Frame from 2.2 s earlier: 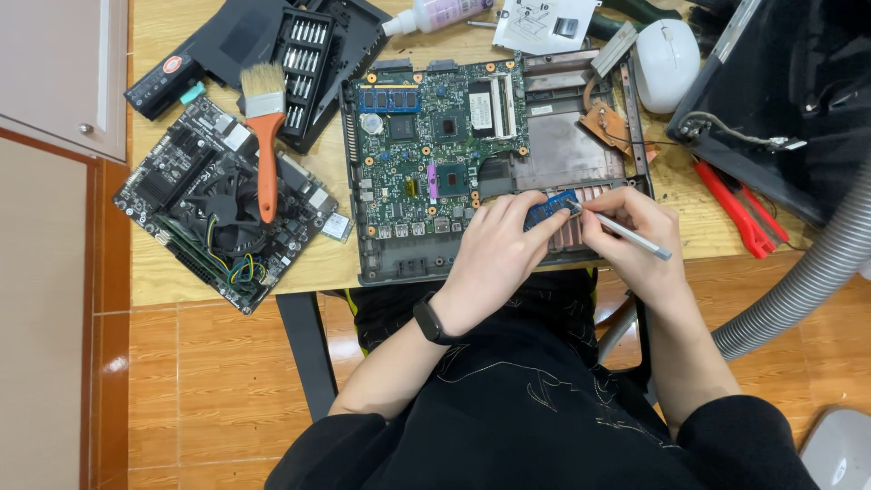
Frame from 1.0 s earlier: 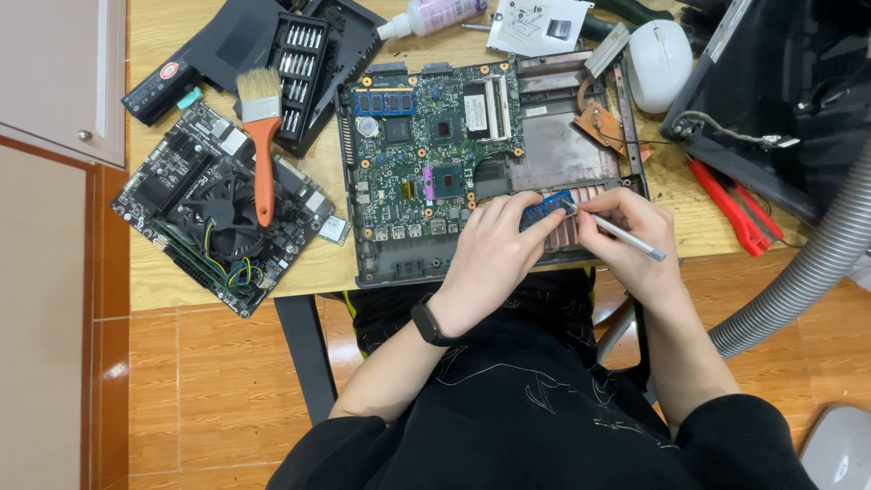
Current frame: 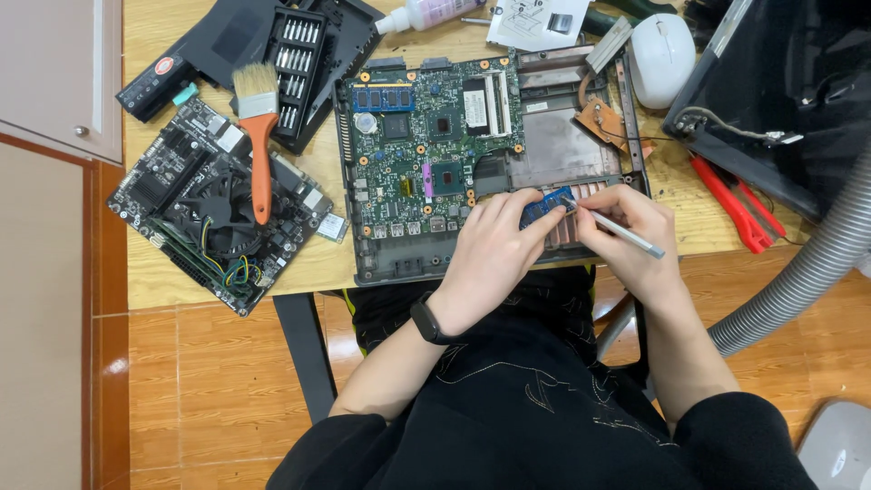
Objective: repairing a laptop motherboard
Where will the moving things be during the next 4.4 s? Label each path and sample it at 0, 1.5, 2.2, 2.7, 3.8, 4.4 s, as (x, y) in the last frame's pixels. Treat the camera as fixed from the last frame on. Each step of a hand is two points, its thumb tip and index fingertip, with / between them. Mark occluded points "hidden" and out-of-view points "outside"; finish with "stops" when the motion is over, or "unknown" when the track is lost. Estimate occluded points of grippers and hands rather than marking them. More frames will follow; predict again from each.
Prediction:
blue RAM module: (547, 204) (547, 206) (553, 212) (551, 192) (550, 180) (548, 179)
silver precision screwdriver: (615, 227) (617, 231) (653, 215) (650, 216) (614, 224) (615, 221)
left hand: (542, 242)/(559, 209) (541, 243)/(558, 209) (538, 218)/(548, 182) (548, 213)/(543, 163) (545, 213)/(547, 181) (544, 212)/(545, 182)
right hand: (579, 210)/(586, 205) (581, 210)/(588, 206) (618, 195)/(622, 194) (617, 195)/(622, 196) (572, 218)/(578, 207) (572, 216)/(576, 206)

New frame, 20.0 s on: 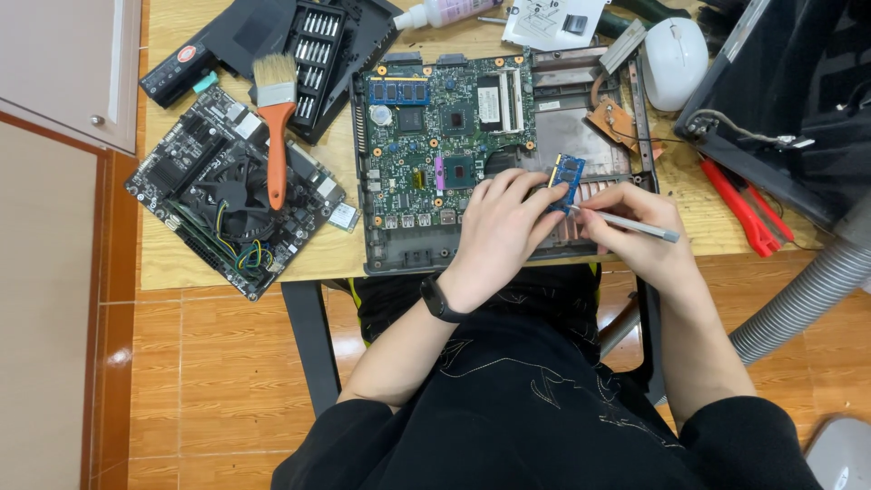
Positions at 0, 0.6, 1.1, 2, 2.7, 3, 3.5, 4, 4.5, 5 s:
blue RAM module: (565, 184) (565, 183) (569, 181) (576, 217) (569, 220) (569, 216) (572, 221) stops
silver precision screwdriver: (623, 222) (626, 223) (639, 221) (661, 214) (659, 216) (656, 216) (636, 219) stops
left hand: (557, 217)/(561, 187) (558, 218)/(561, 188) (570, 210)/(560, 178) (557, 203)/(572, 179) (574, 221)/(573, 185) (579, 240)/(570, 180) stops
right hand: (585, 215)/(586, 209) (587, 217)/(590, 210) (603, 208)/(604, 206) (629, 199)/(629, 202) (627, 201)/(626, 205) (623, 202)/(622, 205) (600, 211)/(599, 205) (593, 215)/(593, 203) stops

